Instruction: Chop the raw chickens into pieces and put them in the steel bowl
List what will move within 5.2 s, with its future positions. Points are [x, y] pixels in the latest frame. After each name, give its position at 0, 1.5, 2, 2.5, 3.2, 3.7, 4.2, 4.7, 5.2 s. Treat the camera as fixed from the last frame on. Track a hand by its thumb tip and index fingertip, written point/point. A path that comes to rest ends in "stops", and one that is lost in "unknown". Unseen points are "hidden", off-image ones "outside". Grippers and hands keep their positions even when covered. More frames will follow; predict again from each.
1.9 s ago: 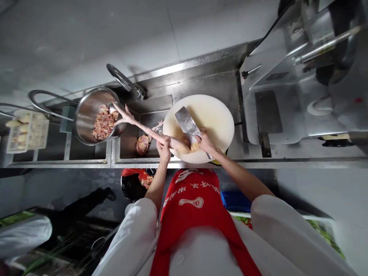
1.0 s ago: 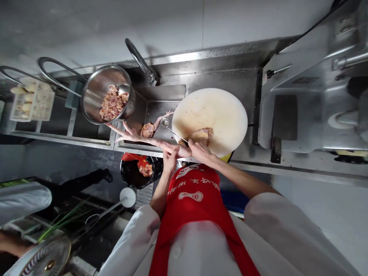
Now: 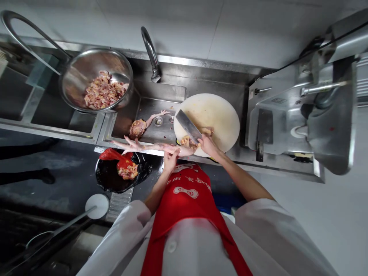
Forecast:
steel cleaver: [188, 126] [229, 130] [231, 143] [231, 138] [234, 141] [239, 150] [248, 146] [238, 141] [227, 122]
raw chicken leg with foot: [159, 147] [189, 135] [197, 136] [197, 132] [205, 125] [215, 127] [233, 133] [225, 130] [236, 135]
raw chicken body piece: [206, 133] [206, 133] [211, 118] [216, 105] [226, 115] [234, 109] [212, 106] [200, 119] [200, 121]
left hand: [179, 148]/[175, 145] [200, 139]/[199, 139] unknown
right hand: [197, 139]/[199, 138] [229, 147]/[227, 148] [230, 157]/[227, 159] [231, 153]/[228, 154] [232, 156]/[229, 157] [236, 166]/[231, 167] [244, 161]/[240, 162] [234, 157]/[230, 157] [220, 133]/[218, 135]

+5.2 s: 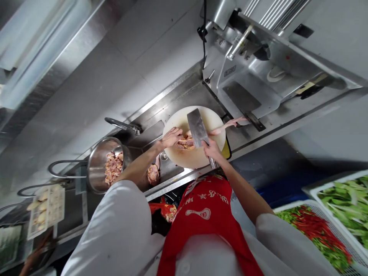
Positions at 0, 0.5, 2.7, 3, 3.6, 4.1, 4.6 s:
steel cleaver: [198, 128] [188, 131] [200, 133] [184, 134] [151, 111] [171, 139] [171, 146]
raw chicken leg with foot: [216, 131] [211, 134] [215, 125] [206, 131] [206, 141] [199, 143] [196, 143]
raw chicken body piece: [183, 141] [176, 142] [176, 138] [171, 149] [169, 153] [169, 156] [168, 160]
left hand: [181, 139]/[182, 141] [183, 144]/[185, 146] [176, 141]/[170, 141] [173, 155]/[168, 155] [174, 157]/[169, 156] [172, 161]/[169, 161] [171, 162]/[167, 161]
right hand: [200, 141]/[202, 143] [193, 144]/[195, 145] [211, 146]/[212, 147] [197, 146]/[199, 147] [169, 134]/[173, 133] [179, 148]/[181, 146] [180, 157]/[183, 154]

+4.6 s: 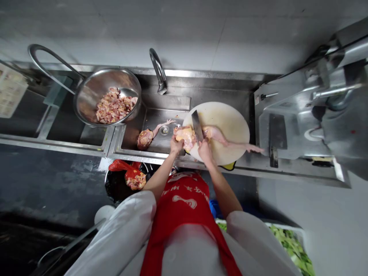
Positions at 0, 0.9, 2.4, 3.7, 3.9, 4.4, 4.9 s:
steel cleaver: [197, 126] [202, 141] [253, 158] [244, 155] [247, 156] [239, 133] [223, 129]
raw chicken leg with foot: [223, 140] [224, 137] [220, 141] [148, 137] stops
raw chicken body piece: [185, 137] [180, 137] [215, 116] [218, 116] [222, 117] [209, 138] [210, 139]
left hand: [184, 141]/[180, 138] [174, 138]/[170, 138] [209, 145]/[208, 141] [222, 113]/[219, 110] [223, 114]/[220, 111] [211, 152]/[210, 145] [205, 140]/[202, 142]
right hand: [200, 143]/[202, 141] [208, 156]/[210, 157] [247, 176]/[245, 179] [248, 179]/[243, 178] [250, 177]/[249, 181] [243, 156]/[243, 158] [232, 150]/[234, 151]

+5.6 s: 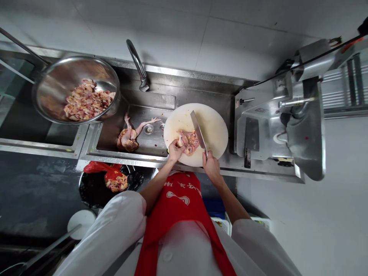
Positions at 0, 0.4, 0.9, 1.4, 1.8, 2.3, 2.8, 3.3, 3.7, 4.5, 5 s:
steel cleaver: [198, 130] [208, 107] [203, 129] [196, 131] [194, 128] [197, 136] [195, 125] [187, 142] [187, 143] [188, 123] [190, 126]
raw chicken body piece: [189, 142] [189, 140] [186, 143] [183, 143] [184, 144] [182, 145] [183, 143] [180, 144] stops
left hand: [185, 144]/[182, 145] [187, 146]/[184, 144] [179, 145]/[176, 147] [177, 147]/[175, 148] [177, 146]/[176, 146] [173, 148]/[173, 147] [172, 148]/[171, 148] [171, 148]/[169, 149] [171, 149]/[169, 150] stops
right hand: [203, 154]/[206, 155] [209, 145]/[212, 145] [209, 147]/[209, 151] [201, 154]/[204, 156] [203, 153]/[207, 154] [204, 154]/[205, 156] [200, 152]/[203, 154] [195, 164]/[198, 166] [197, 159]/[200, 160] [192, 148]/[196, 149] [194, 154]/[197, 156]

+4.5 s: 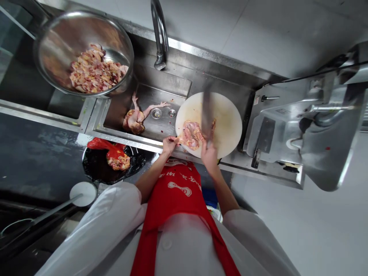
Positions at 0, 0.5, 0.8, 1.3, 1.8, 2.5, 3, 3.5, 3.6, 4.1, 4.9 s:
steel cleaver: [206, 113] [208, 117] [199, 130] [333, 94] [216, 130] [194, 121] [197, 132] [198, 135] [207, 136] [201, 130] [210, 126]
left hand: [180, 138]/[176, 140] [180, 138]/[176, 140] [180, 138]/[176, 139] [180, 138]/[176, 138] [178, 137]/[175, 137] [178, 137]/[175, 138] [179, 137]/[174, 138] [177, 136]/[174, 136] [177, 135]/[173, 136] [178, 135]/[174, 136] [189, 142]/[190, 137]
right hand: [206, 140]/[209, 142] [207, 147]/[209, 149] [199, 157]/[201, 160] [221, 156]/[222, 153] [208, 152]/[208, 156] [198, 140]/[200, 142] [199, 156]/[200, 159] [197, 159]/[198, 161] [206, 157]/[206, 161] [201, 149]/[201, 154] [203, 154]/[205, 157]

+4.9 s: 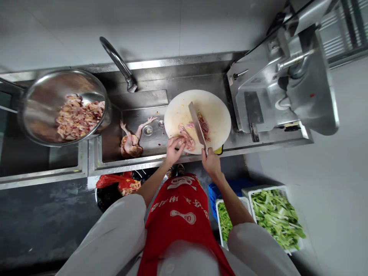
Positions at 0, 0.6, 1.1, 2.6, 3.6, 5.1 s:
steel cleaver: [197, 123] [184, 124] [195, 123] [187, 87] hidden [198, 101]
left hand: [184, 145]/[183, 140] [158, 153]/[159, 152] [188, 144]/[190, 142] [187, 146]/[188, 141] [185, 142]/[186, 141] [185, 148]/[186, 145]
right hand: [202, 150]/[205, 153] [195, 149]/[201, 149] [203, 140]/[205, 145] [198, 124]/[202, 126] unknown

